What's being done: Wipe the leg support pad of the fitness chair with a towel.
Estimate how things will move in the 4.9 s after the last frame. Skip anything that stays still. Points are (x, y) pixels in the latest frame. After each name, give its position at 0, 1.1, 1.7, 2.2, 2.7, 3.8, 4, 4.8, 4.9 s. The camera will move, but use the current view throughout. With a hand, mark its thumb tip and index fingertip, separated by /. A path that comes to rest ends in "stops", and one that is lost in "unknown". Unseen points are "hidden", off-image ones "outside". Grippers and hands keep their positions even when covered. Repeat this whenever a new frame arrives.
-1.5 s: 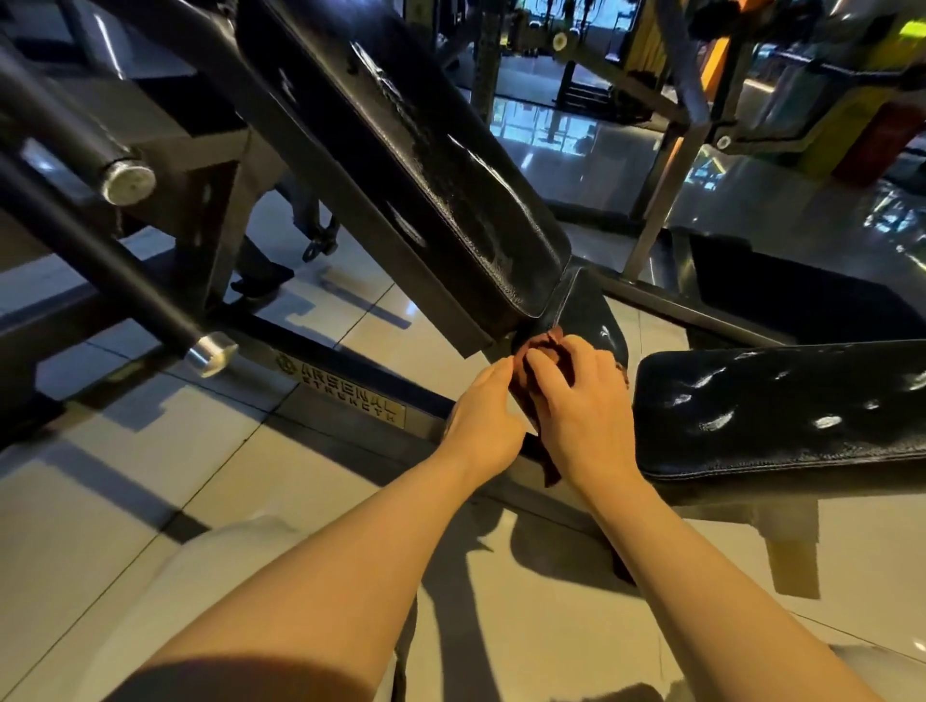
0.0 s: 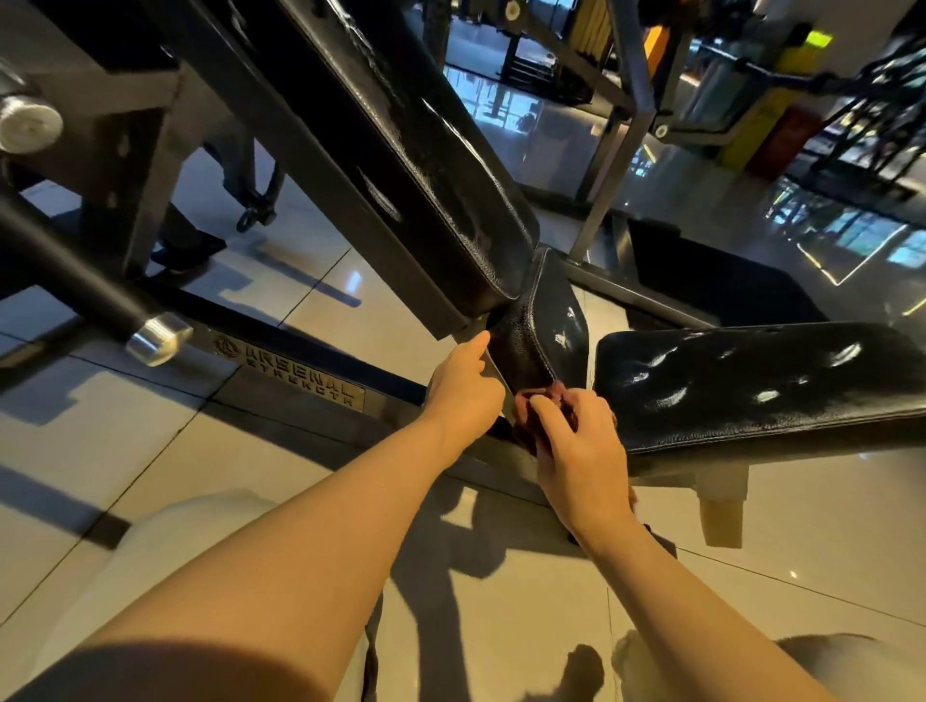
reddish-brown towel: (541, 405) (563, 443) (548, 435) (507, 329) (532, 407) (528, 449) (529, 354) (527, 401) (546, 414)
left hand: (487, 391)/(486, 327) (474, 395)/(484, 328) (472, 398)/(482, 327) (498, 370)/(505, 341) (502, 387)/(489, 344) (539, 437)/(524, 423) (541, 350)/(515, 332) (546, 411)/(510, 391) (563, 427)/(543, 401)
right hand: (537, 438)/(541, 402) (553, 457)/(569, 434) (541, 453)/(553, 428) (505, 336)/(522, 324) (534, 411)/(542, 389) (582, 412)/(553, 361) (589, 408)/(558, 362) (593, 397)/(563, 375) (594, 397)/(562, 375)

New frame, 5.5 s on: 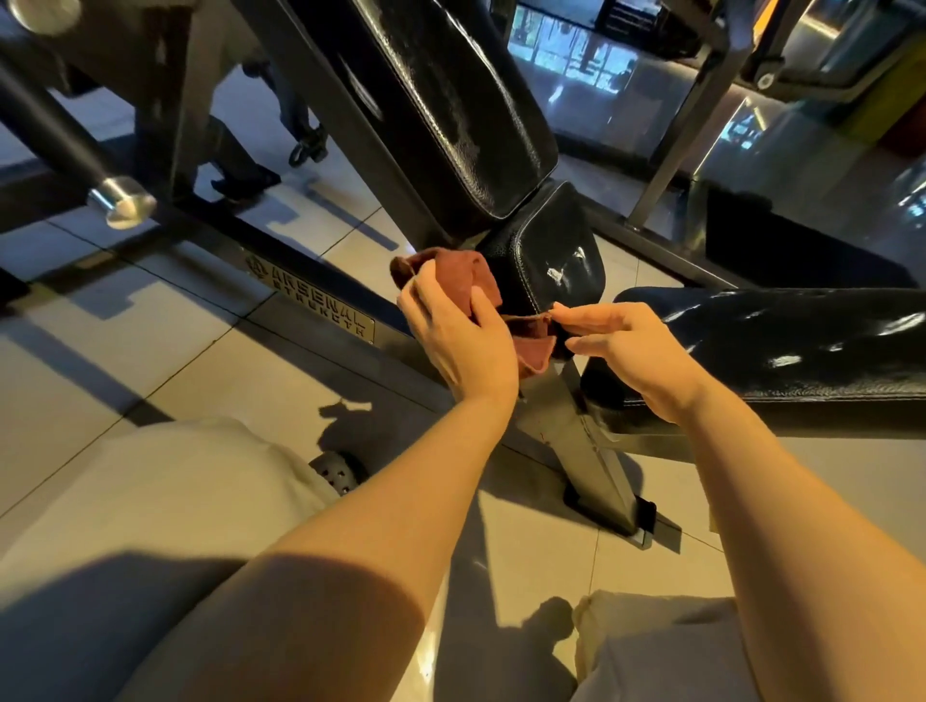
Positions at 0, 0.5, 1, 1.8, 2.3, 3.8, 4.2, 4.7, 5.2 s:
reddish-brown towel: (466, 284) (502, 257) (401, 113) (393, 114) (345, 82) (352, 89) (370, 132) (396, 165) (417, 146)
left hand: (474, 289)/(439, 260) (509, 271)/(500, 227) (421, 126)/(385, 81) (414, 118)/(397, 94) (355, 99)/(347, 69) (358, 72)/(345, 50) (349, 84)/(335, 67) (369, 99)/(361, 75) (438, 161)/(419, 132)
right hand: (571, 340)/(544, 309) (563, 343)/(541, 311) (497, 202)/(465, 139) (474, 199)/(449, 134) (442, 155)/(450, 129) (438, 226)/(444, 137) (443, 229)/(444, 142) (483, 219)/(488, 156) (506, 242)/(488, 173)

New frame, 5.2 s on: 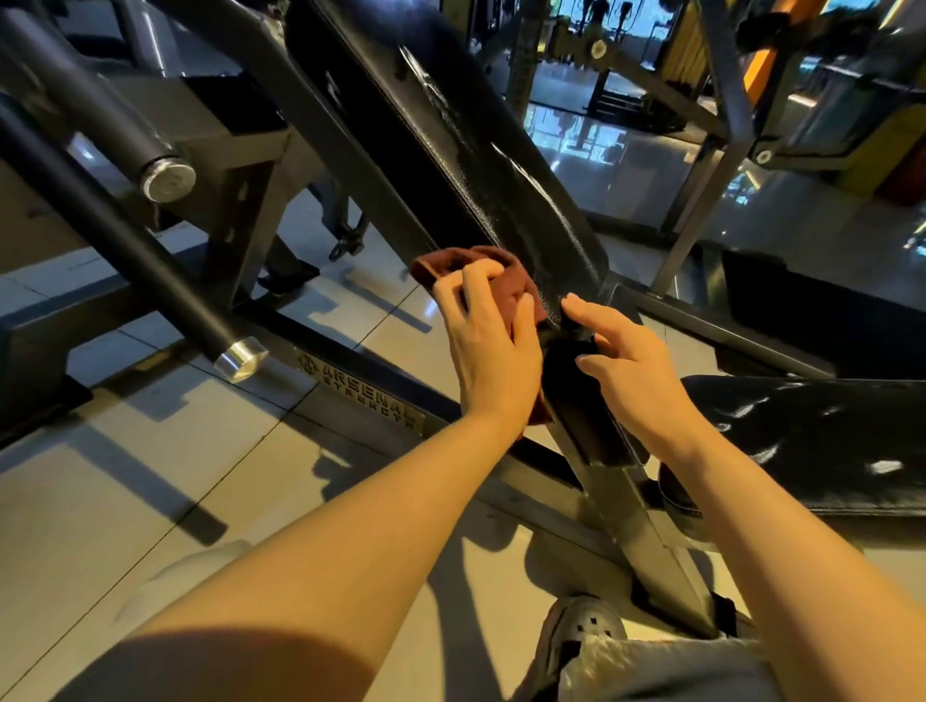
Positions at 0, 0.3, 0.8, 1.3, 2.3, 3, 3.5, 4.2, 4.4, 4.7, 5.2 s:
reddish-brown towel: (501, 284) (523, 324) (446, 221) (429, 253) (308, 67) (279, 61) (274, 16) (314, 86) (295, 13) (327, 119) (375, 97)
left hand: (520, 295)/(503, 272) (526, 325)/(519, 304) (476, 233)/(450, 204) (450, 277)/(451, 253) (326, 74)/(314, 54) (290, 60)/(275, 38) (291, 26)/(284, 4) (316, 68)/(307, 35) (318, 10)/outside (340, 94)/(309, 43) (393, 149)/(395, 94)
right hand: (583, 360)/(561, 298) (589, 336)/(564, 292) (539, 250)/(520, 238) (476, 218)/(468, 200) (406, 114)/(399, 85) (389, 107)/(391, 81) (395, 109)/(391, 77) (395, 100)/(391, 74) (401, 96)/(392, 77) (453, 143)/(445, 123) (461, 210)/(463, 162)

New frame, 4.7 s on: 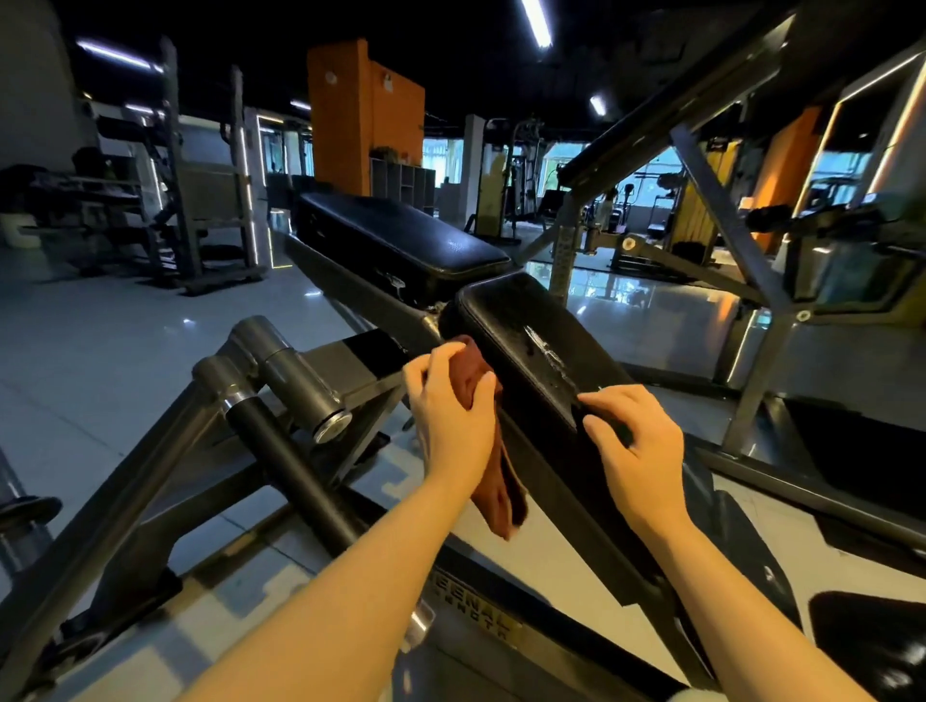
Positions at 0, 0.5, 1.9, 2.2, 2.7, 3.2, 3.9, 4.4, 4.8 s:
reddish-brown towel: (480, 394) (520, 378) (554, 437) (547, 445) (504, 376) (489, 385) (388, 272) (402, 293) (365, 268)
left hand: (491, 375)/(470, 343) (532, 413)/(539, 379) (576, 461)/(572, 430) (567, 477)/(565, 450) (515, 394)/(506, 362) (491, 398)/(496, 370) (400, 283)/(387, 253) (408, 294)/(402, 274) (375, 274)/(362, 253)
right hand: (587, 411)/(575, 392) (587, 453)/(586, 413) (601, 461)/(590, 417) (603, 466)/(592, 420) (571, 404)/(559, 373) (527, 373)/(521, 346) (433, 282)/(426, 242) (449, 297)/(426, 248) (452, 300)/(428, 252)

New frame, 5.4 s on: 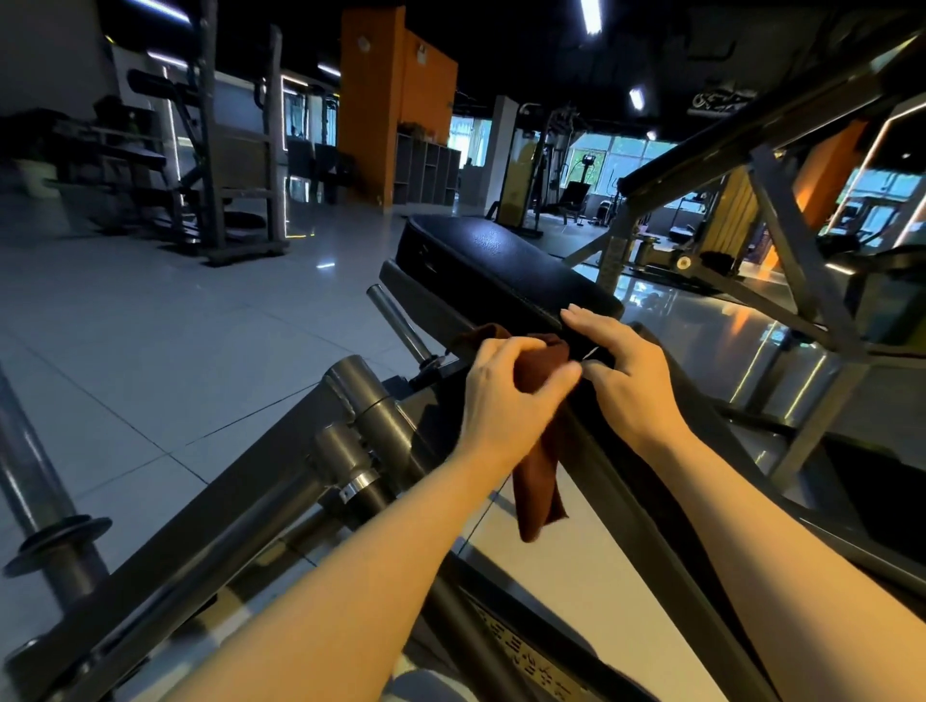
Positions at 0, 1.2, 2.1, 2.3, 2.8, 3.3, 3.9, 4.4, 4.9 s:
reddish-brown towel: (535, 379) (526, 386) (503, 314) (454, 324) (422, 289) (410, 305) (427, 275) (404, 285) (407, 265)
left hand: (564, 364)/(551, 344) (544, 377)/(532, 362) (518, 327)/(497, 300) (460, 284)/(438, 255) (428, 271)/(422, 255) (417, 271)/(404, 254) (436, 280)/(432, 258) (406, 259)/(394, 229) (402, 231)/(380, 208)
right hand: (585, 369)/(566, 309) (586, 370)/(567, 308) (551, 318)/(537, 296) (517, 300)/(504, 275) (507, 300)/(501, 276) stops

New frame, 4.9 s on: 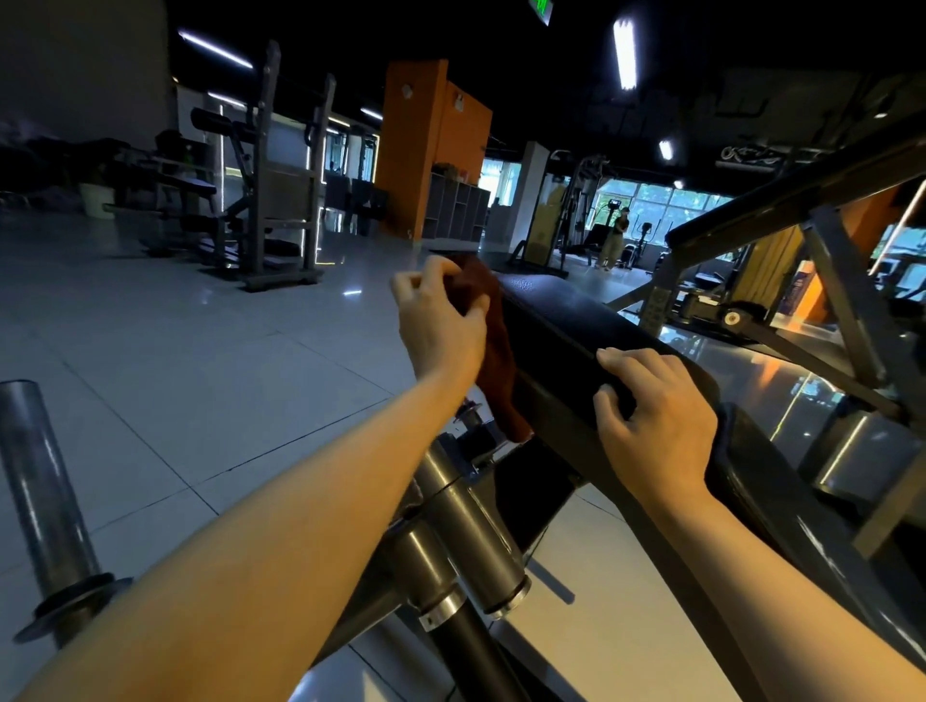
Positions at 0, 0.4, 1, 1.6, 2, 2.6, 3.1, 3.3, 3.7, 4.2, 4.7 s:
reddish-brown towel: (489, 330) (491, 349) (514, 363) (549, 403) (541, 351) (688, 446) (694, 492) (658, 448) (653, 535) (870, 526) (884, 600)
left hand: (488, 294)/(466, 268) (488, 305)/(466, 282) (510, 318)/(490, 303) (560, 376)/(547, 345) (552, 362)/(536, 337) (699, 467)/(693, 430) (699, 473)/(691, 441) (669, 433)/(647, 393) (656, 489)/(630, 460) (783, 519)/(798, 492) (776, 563)/(767, 505)
right hand: (606, 381)/(600, 351) (609, 383)/(601, 351) (609, 386)/(598, 352) (629, 399)/(601, 353) (668, 436)/(658, 383) (725, 478)/(699, 428) (763, 558)/(764, 492) (766, 552)/(769, 484) (761, 579)/(769, 505) (899, 545)/outside (888, 641)/(867, 583)

